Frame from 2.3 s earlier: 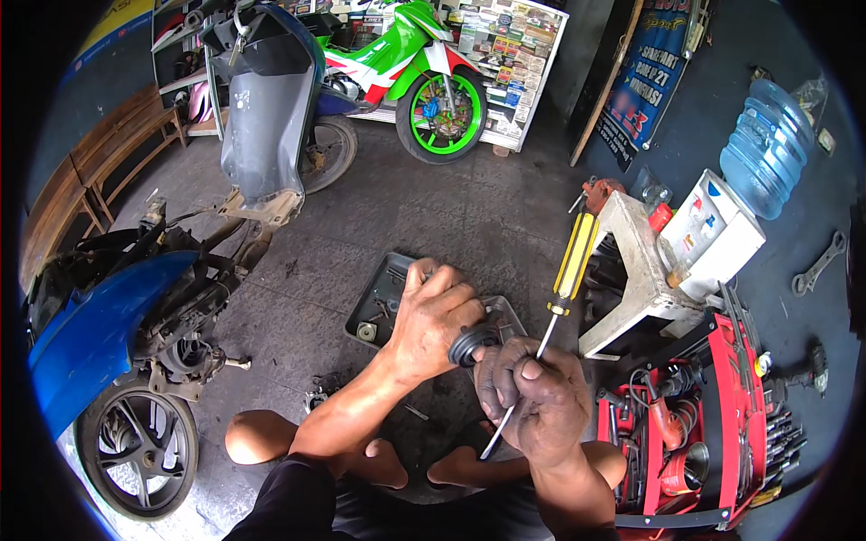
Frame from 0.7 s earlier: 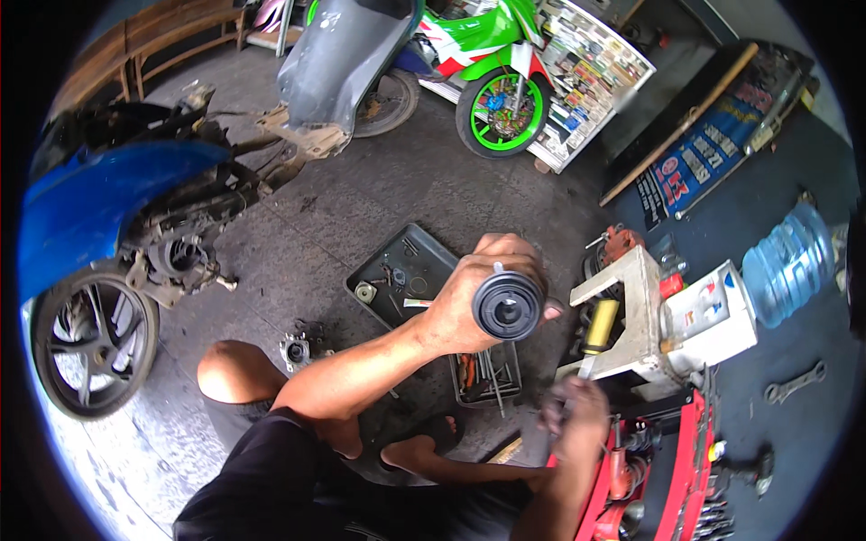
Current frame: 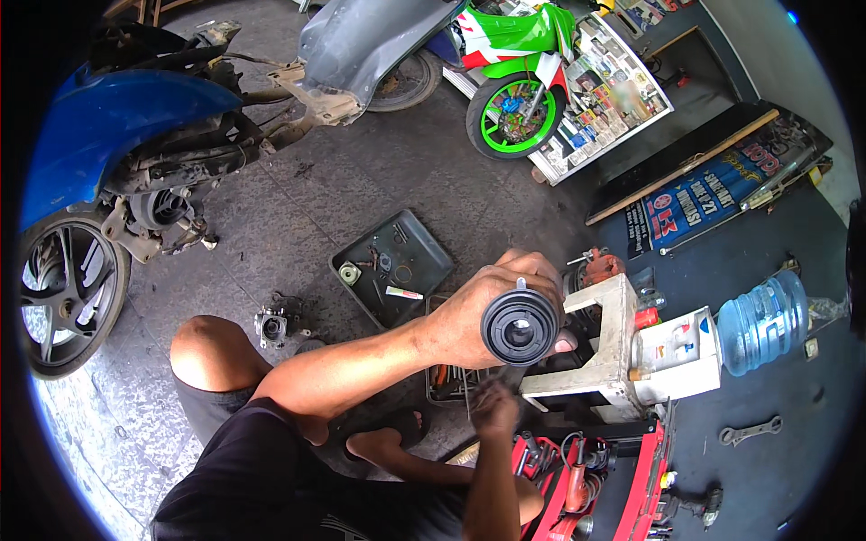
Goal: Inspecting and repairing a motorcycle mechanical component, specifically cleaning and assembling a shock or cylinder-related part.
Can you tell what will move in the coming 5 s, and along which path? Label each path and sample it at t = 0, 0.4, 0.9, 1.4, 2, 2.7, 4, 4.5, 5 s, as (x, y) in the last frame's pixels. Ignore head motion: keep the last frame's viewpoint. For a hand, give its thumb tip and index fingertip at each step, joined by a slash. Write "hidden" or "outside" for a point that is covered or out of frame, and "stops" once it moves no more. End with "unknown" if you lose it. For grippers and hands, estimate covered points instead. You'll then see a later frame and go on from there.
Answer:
black round carburetor diaphragm slide: (520, 326) (521, 334) (515, 345) (504, 348) (493, 355) (503, 357) (502, 364) stops
yellow-handled screwdriver: (516, 379) (641, 458) (585, 458) (576, 437) (564, 421) (616, 492) (570, 474) (565, 466) (569, 490)
left hand: (560, 356)/(543, 331) (559, 357)/(542, 337) (546, 374)/(536, 347) (528, 381)/(524, 349) (503, 391)/(520, 362) (533, 384)/(514, 365) (518, 398)/(521, 369) (515, 405)/(520, 373) (522, 399)/(514, 372)
right hand: (495, 383)/(491, 381) (601, 438)/(623, 429) (554, 395)/(561, 383) (550, 389)/(562, 372) (537, 389)/(547, 377) (572, 455)/(586, 457) (533, 422)/(550, 404) (536, 429)/(555, 394) (531, 452)/(551, 422)

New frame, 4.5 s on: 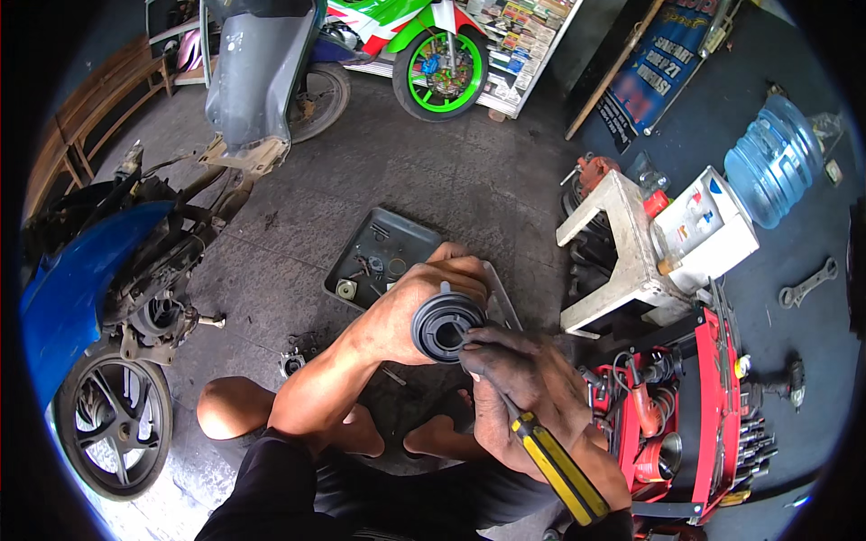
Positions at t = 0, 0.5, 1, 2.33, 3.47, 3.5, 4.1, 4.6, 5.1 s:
black round carburetor diaphragm slide: (447, 327) (448, 326) (454, 332) (454, 336) (465, 338) (465, 339) (462, 333) (451, 328) (477, 334)
yellow-handled screwdriver: (524, 423) (538, 453) (532, 434) (555, 425) (583, 361) (586, 362) (553, 417) (638, 406) (553, 337)
left hand: (480, 361)/(473, 326) (488, 352)/(469, 327) (492, 357)/(470, 334) (487, 364)/(470, 338) (484, 355)/(475, 332) (485, 353)/(473, 331) (484, 354)/(471, 333) (490, 343)/(467, 329) (492, 328)/(474, 311)
right hand: (473, 388)/(476, 343) (478, 415)/(481, 377) (471, 399)/(483, 355) (495, 372)/(490, 366) (507, 352)/(508, 341) (511, 352)/(512, 343) (491, 371)/(492, 352) (565, 413)/(571, 399) (529, 367)/(509, 359)

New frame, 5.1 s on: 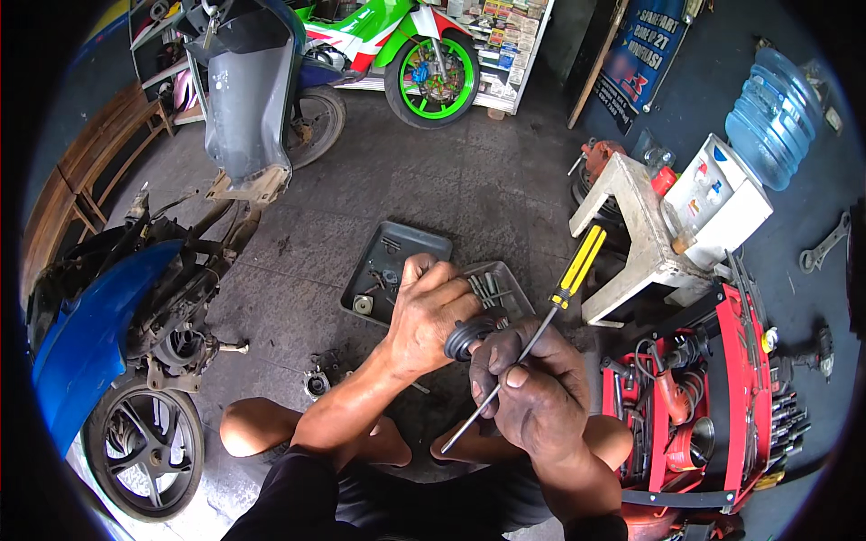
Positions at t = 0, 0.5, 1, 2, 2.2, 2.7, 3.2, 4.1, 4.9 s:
black round carburetor diaphragm slide: (470, 338) (473, 336) (482, 326) (438, 317) (437, 323) (448, 325) (457, 326) (442, 327) (458, 316)
yellow-handled screwdriver: (537, 335) (520, 308) (542, 321) (645, 416) (606, 451) (517, 447) (512, 398) (551, 459) (661, 374)
left hand: (492, 330)/(472, 314) (477, 316)/(471, 308) (489, 315)/(476, 301) (483, 338)/(456, 323) (484, 348)/(454, 328) (485, 352)/(465, 329) (483, 345)/(464, 324) (488, 334)/(458, 324) (479, 314)/(460, 307)
right hand: (511, 370)/(495, 362) (511, 333)/(496, 326) (536, 335)/(523, 319) (604, 421)/(616, 396) (552, 443)/(580, 417) (460, 400)/(467, 386) (462, 352)/(453, 336) (482, 406)/(482, 399) (635, 371)/(608, 358)

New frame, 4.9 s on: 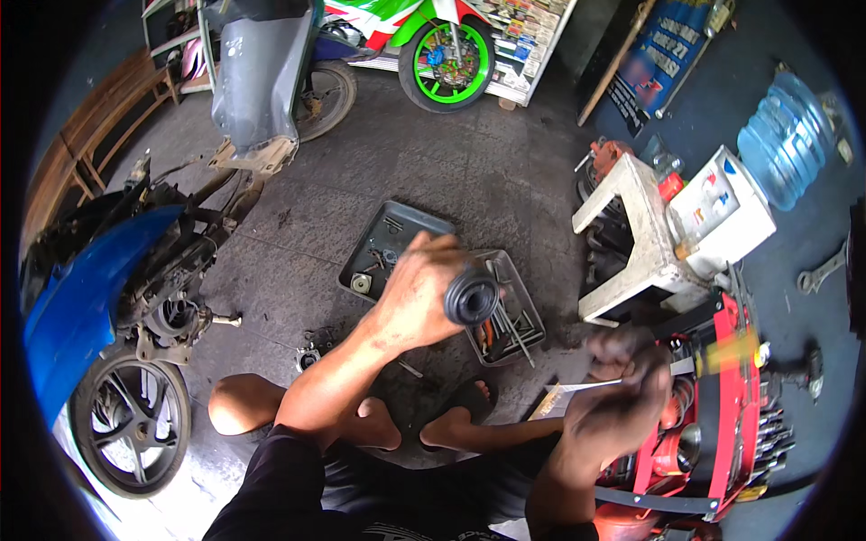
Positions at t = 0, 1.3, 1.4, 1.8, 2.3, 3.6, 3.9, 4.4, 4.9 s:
black round carburetor diaphragm slide: (471, 298) (423, 314) (431, 314) (424, 302) (408, 306) (426, 307) (421, 306) stops
yellow-handled screwdriver: (670, 369) (577, 336) (579, 335) (529, 350) (514, 346) (524, 356) (519, 350) (532, 361) (423, 372)
left hand: (492, 297)/(474, 288) (393, 296)/(427, 305) (397, 290)/(432, 293) (399, 287)/(427, 289) (391, 287)/(421, 300) (396, 290)/(434, 289) (396, 289)/(441, 286) (399, 294)/(429, 285) (386, 289)/(421, 291)
right hand: (646, 363)/(620, 349) (575, 343)/(548, 338) (569, 348)/(544, 342) (483, 349)/(487, 332) (460, 338)/(462, 319) (493, 341)/(484, 321) (491, 342)/(476, 325) (522, 361)/(502, 346) (413, 388)/(421, 372)

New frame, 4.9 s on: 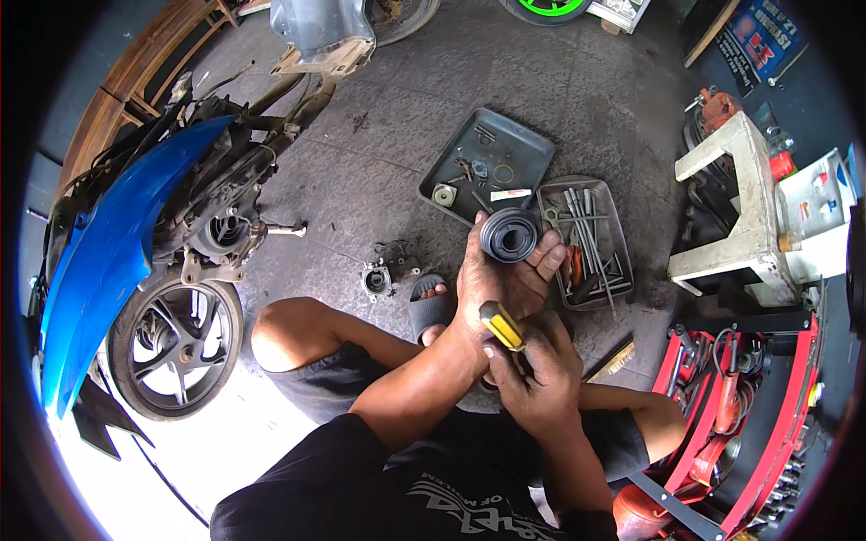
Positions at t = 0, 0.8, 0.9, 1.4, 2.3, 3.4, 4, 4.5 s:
black round carburetor diaphragm slide: (509, 237) (481, 330) (458, 322) (438, 323) (446, 332) (448, 329) (463, 344) (467, 351)
yellow-handled screwdriver: (509, 338) (545, 309) (534, 303) (540, 278) (552, 226) stops
black-handled scissors: (498, 303) (498, 303) (498, 303) (499, 312) (539, 281) (484, 360) (496, 359) (493, 357)
small bluish plastic piece: hidden (509, 320) (477, 306) (457, 302) hidden (480, 306) (483, 315) (486, 320)
left hand: (474, 212)/(518, 221) (502, 316)/(505, 315) (471, 308)/(475, 310) (450, 303)/(454, 308) (472, 323)/(474, 303) (472, 310)/(475, 316) (477, 315)/(480, 322) (479, 321)/(482, 331)
right hand: (490, 346)/(504, 328) (523, 316)/(525, 315) (532, 303)/(532, 310) (512, 328)/(523, 323) (522, 310)/(508, 299) (485, 397)/(502, 376) stops

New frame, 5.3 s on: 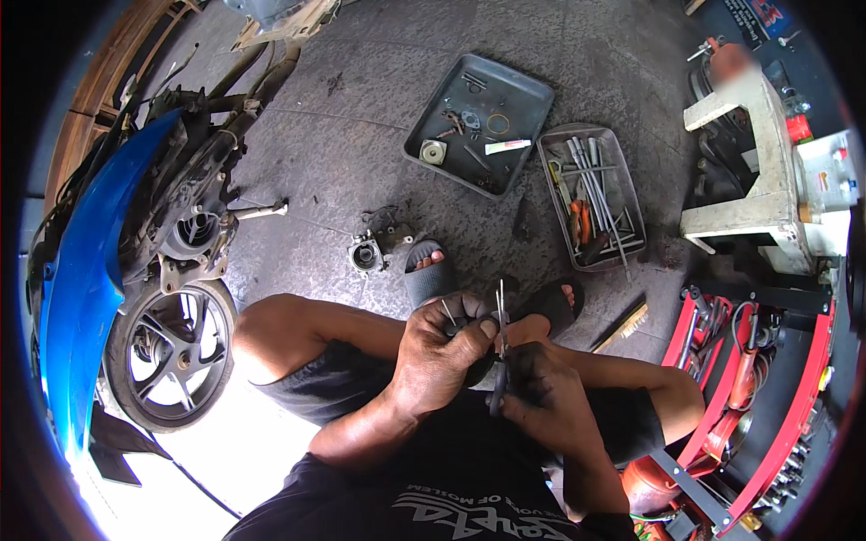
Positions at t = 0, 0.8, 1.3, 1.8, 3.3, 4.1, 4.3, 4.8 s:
black-handled scissors: (502, 345) (573, 314) (583, 297) (582, 315) (524, 224) stops
small bluish plastic piece: (495, 319) (513, 326) (483, 307) (498, 314) (493, 308) (507, 318) stops
left hand: (491, 324)/(495, 332) (496, 333)/(500, 332) (473, 314)/(477, 320) (486, 321)/(489, 320) (475, 309)/(483, 302) (498, 322)/(500, 322) (491, 314)/(493, 318) (499, 319)/(499, 320)
right hand: (498, 403)/(512, 371) (516, 347)/(554, 297) (531, 348)/(552, 300) (543, 365)/(551, 321) (536, 288)/(550, 259) (517, 323)/(518, 318) (531, 312)/(525, 311) (517, 317)/(515, 317)

